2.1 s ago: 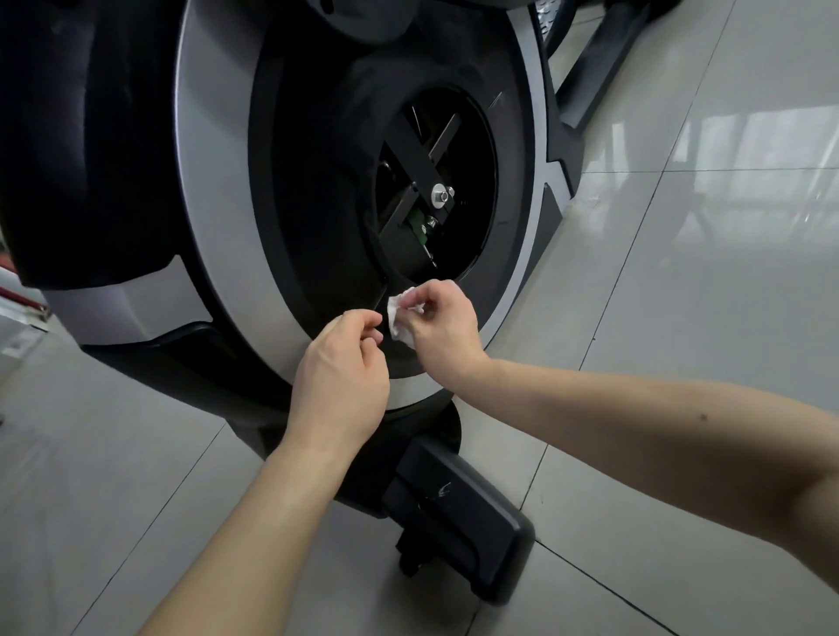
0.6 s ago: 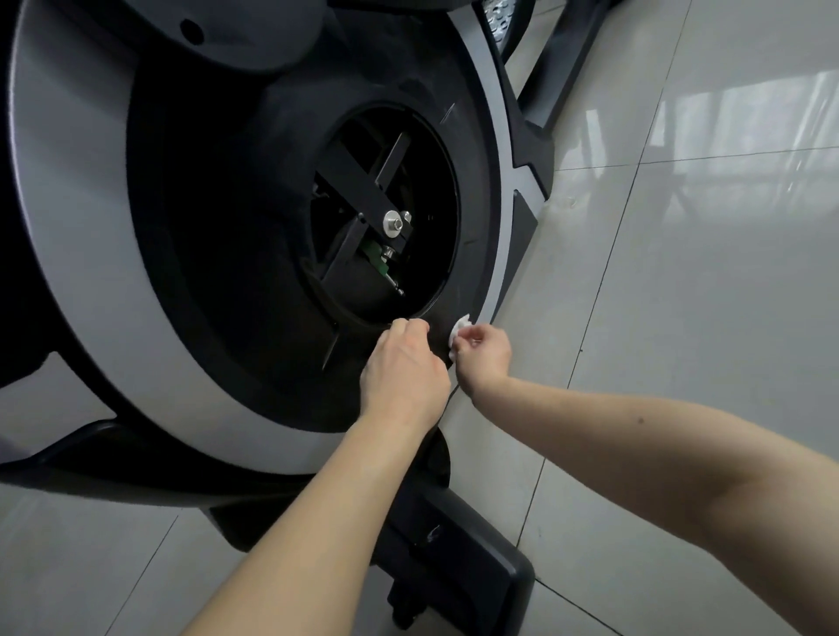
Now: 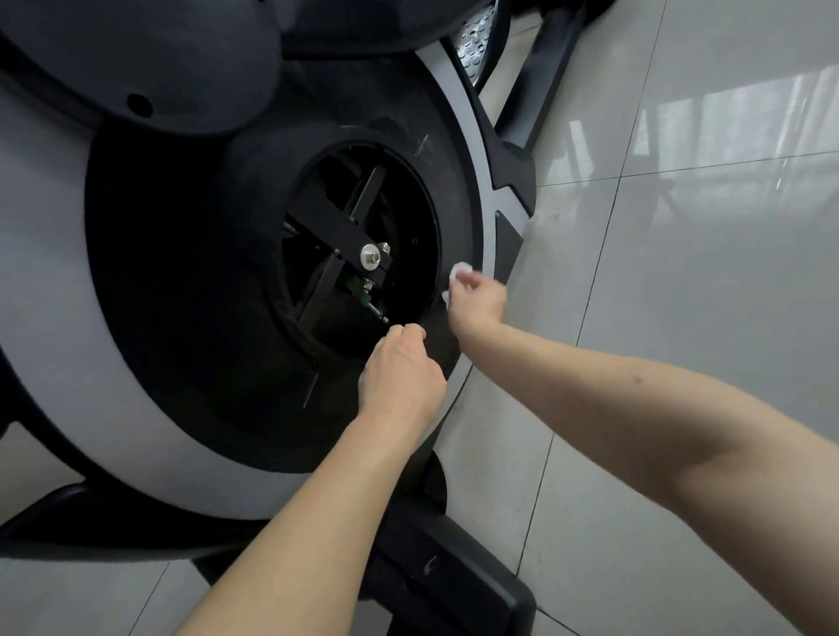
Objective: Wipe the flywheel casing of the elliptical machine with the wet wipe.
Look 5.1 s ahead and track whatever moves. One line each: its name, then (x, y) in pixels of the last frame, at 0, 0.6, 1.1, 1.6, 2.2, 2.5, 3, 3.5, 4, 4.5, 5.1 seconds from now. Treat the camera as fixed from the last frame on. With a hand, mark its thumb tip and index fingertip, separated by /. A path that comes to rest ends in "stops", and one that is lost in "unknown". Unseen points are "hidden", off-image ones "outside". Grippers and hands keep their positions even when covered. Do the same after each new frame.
white wet wipe: (458, 275) (457, 211) (386, 97) (354, 84) (443, 113) (410, 126) (443, 164) (470, 194) (475, 292) (456, 297) (393, 277)
left hand: (417, 351)/(418, 321) (423, 311)/(424, 281) (377, 220)/(376, 193) (330, 220)/(280, 118) (349, 222)/(289, 123) (350, 225)/(294, 118) (350, 227)/(296, 122) (361, 234)/(316, 143) (391, 309)/(364, 231) (362, 349)/(346, 286) (318, 404)/(306, 340)
right hand: (460, 282)/(452, 283) (455, 213)/(447, 212) (389, 157)/(378, 119) (391, 173)/(355, 99) (438, 193)/(444, 111) (424, 212)/(409, 135) (340, 91)/(338, 49) (434, 172)/(463, 185) (450, 297)/(461, 295) (443, 309)/(445, 316) (390, 259)/(391, 256)

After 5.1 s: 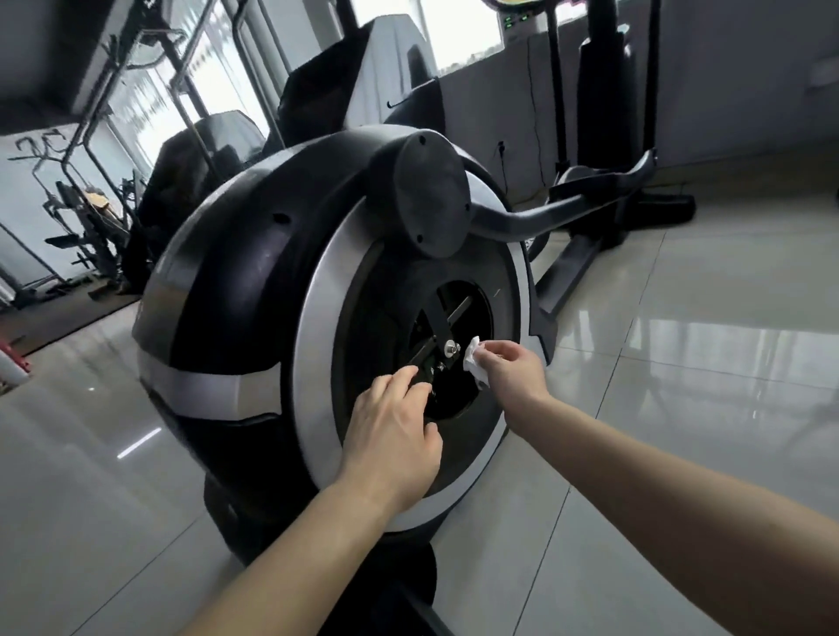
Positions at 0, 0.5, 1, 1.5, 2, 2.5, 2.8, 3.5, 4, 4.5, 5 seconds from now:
white wet wipe: (475, 361) (412, 298) (374, 336) (289, 320) (214, 319) (263, 345) (311, 225) (294, 380) (321, 468) (301, 509) (265, 419)
left hand: (431, 414)/(429, 376) (374, 387)/(374, 350) (348, 397)/(350, 368) (261, 371)/(273, 355) (158, 318)/(163, 289) (180, 312)/(188, 287) (206, 327)/(208, 299) (221, 346)/(210, 309) (328, 482)/(318, 453) (301, 493)/(299, 502) (256, 500)/(273, 459)
right hand: (477, 349)/(476, 348) (421, 291)/(413, 290) (382, 331)/(375, 334) (307, 323)/(296, 323) (226, 316)/(223, 319) (275, 339)/(262, 349) (321, 224)/(309, 227) (304, 374)/(289, 375) (341, 484)/(328, 465) (315, 494)/(311, 489) (288, 424)/(273, 426)

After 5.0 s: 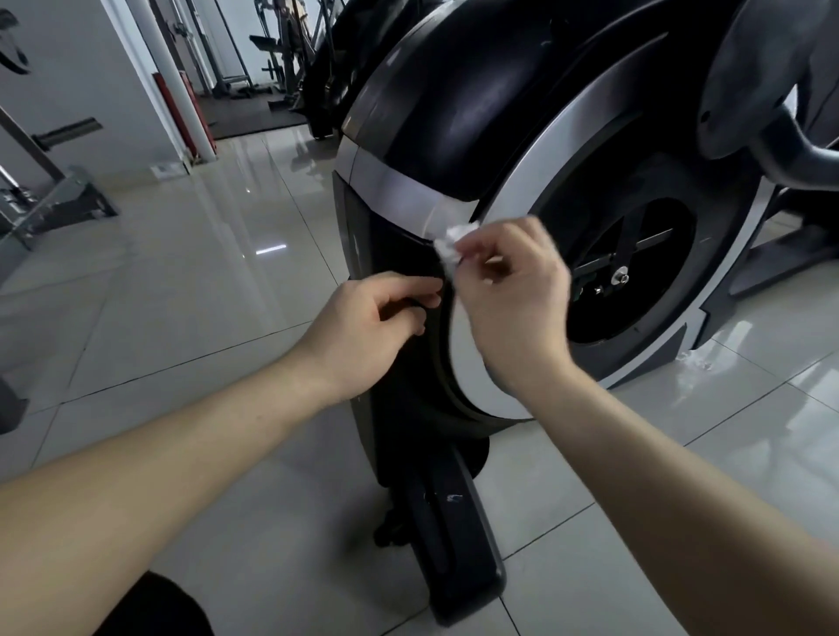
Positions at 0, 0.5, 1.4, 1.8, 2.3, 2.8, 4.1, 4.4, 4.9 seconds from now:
white wet wipe: (454, 245) (441, 366) (454, 505) (445, 457) (438, 439) (451, 427) (418, 422) (405, 424) (395, 461)
left hand: (416, 313)/(446, 285) (401, 399)/(409, 408) (453, 506)/(457, 501) (421, 481)/(415, 493) (372, 486)/(379, 488) (364, 488)/(370, 489) (357, 454)/(360, 445) (355, 453)/(358, 447) (371, 466)/(369, 479)
right hand: (470, 261)/(460, 254) (462, 369)/(447, 374) (455, 506)/(457, 502) (443, 450)/(446, 461) (438, 443)/(434, 445) (450, 435)/(446, 430) (414, 420)/(415, 424) (402, 426)/(407, 425) (399, 456)/(403, 457)

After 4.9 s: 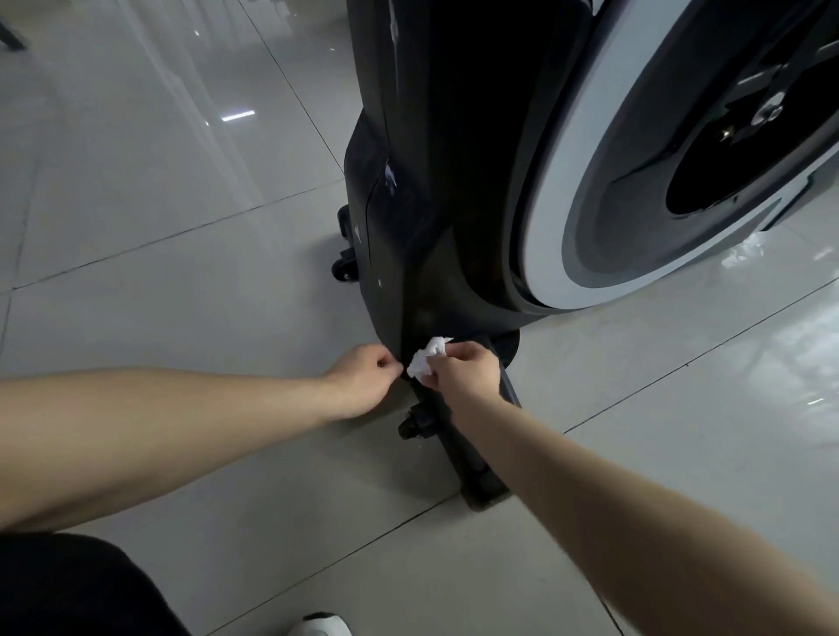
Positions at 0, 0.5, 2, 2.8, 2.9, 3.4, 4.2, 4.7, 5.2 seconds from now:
white wet wipe: (427, 358) (504, 450) (472, 380) (509, 433) (502, 428) (502, 424) (465, 395) (502, 461) (432, 386)
left hand: (398, 363)/(396, 376) (494, 443)/(498, 438) (431, 406)/(439, 376) (430, 413)/(444, 370) (427, 413)/(442, 371) (425, 408)/(444, 371) (408, 410)/(430, 369) (412, 415)/(433, 378) (399, 414)/(399, 405)
right hand: (432, 353)/(436, 353) (508, 452)/(515, 454) (500, 387)/(490, 391) (535, 442)/(518, 444) (520, 433)/(515, 442) (529, 427)/(512, 433) (484, 391)/(473, 399) (522, 458)/(502, 460) (450, 385)/(445, 395)

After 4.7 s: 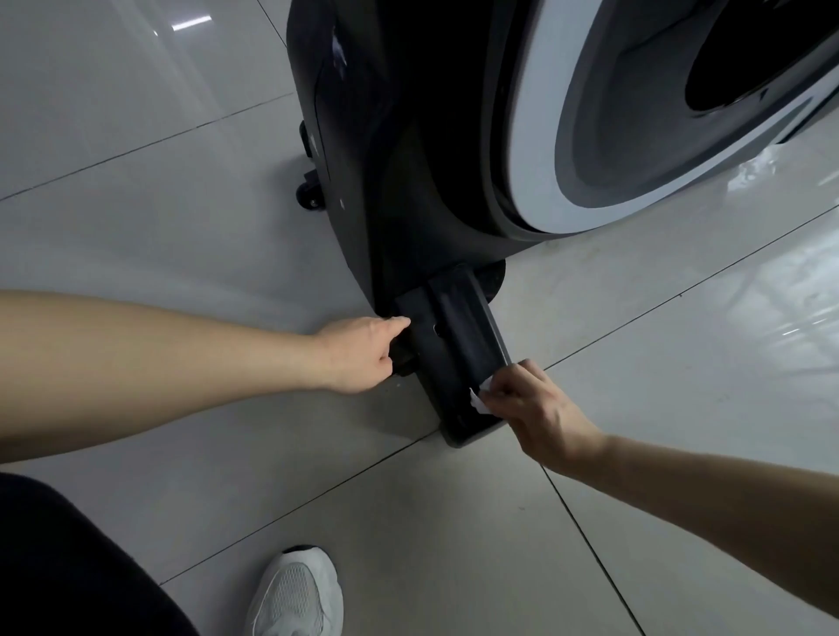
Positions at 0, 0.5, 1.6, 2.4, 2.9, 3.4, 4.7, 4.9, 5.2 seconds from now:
white wet wipe: (481, 396) (407, 321) (411, 336) (471, 424) (463, 312) (400, 307) hidden hidden hidden
left hand: (385, 352)/(408, 313) (371, 351)/(371, 342) (389, 366)/(386, 360) (419, 367)/(422, 369) (385, 369)/(388, 369) (353, 382)/(347, 383) unknown
right hand: (502, 393)/(481, 396) (426, 319)/(421, 330) (432, 334)/(427, 342) (495, 426)/(482, 430) (481, 322)/(473, 324) (420, 320)/(415, 318) unknown

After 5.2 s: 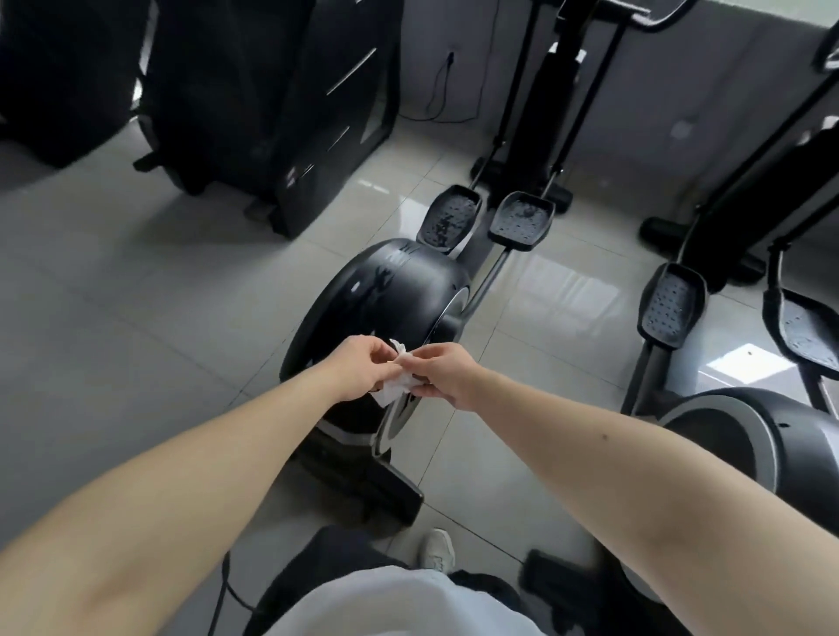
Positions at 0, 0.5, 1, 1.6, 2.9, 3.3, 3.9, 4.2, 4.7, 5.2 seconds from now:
white wet wipe: (397, 376) (317, 339) (268, 379) (166, 469) (295, 430) (295, 420) (295, 425) (292, 421) (296, 419) (286, 414)
left hand: (403, 366)/(399, 362) (318, 325)/(315, 330) (265, 377)/(275, 372) (161, 470)/(179, 468) (281, 404)/(285, 388) (280, 404)/(282, 389) (280, 400)/(280, 392) (276, 388)/(279, 390) stops
right hand: (396, 357)/(400, 364) (323, 335)/(332, 340) (287, 391)/(290, 391) (178, 472)/(192, 477) (299, 432)/(304, 431) (297, 423)/(301, 420) (300, 428)/(293, 423) (298, 424)/(289, 420) (299, 422)/(298, 418) (286, 415)/(289, 411)

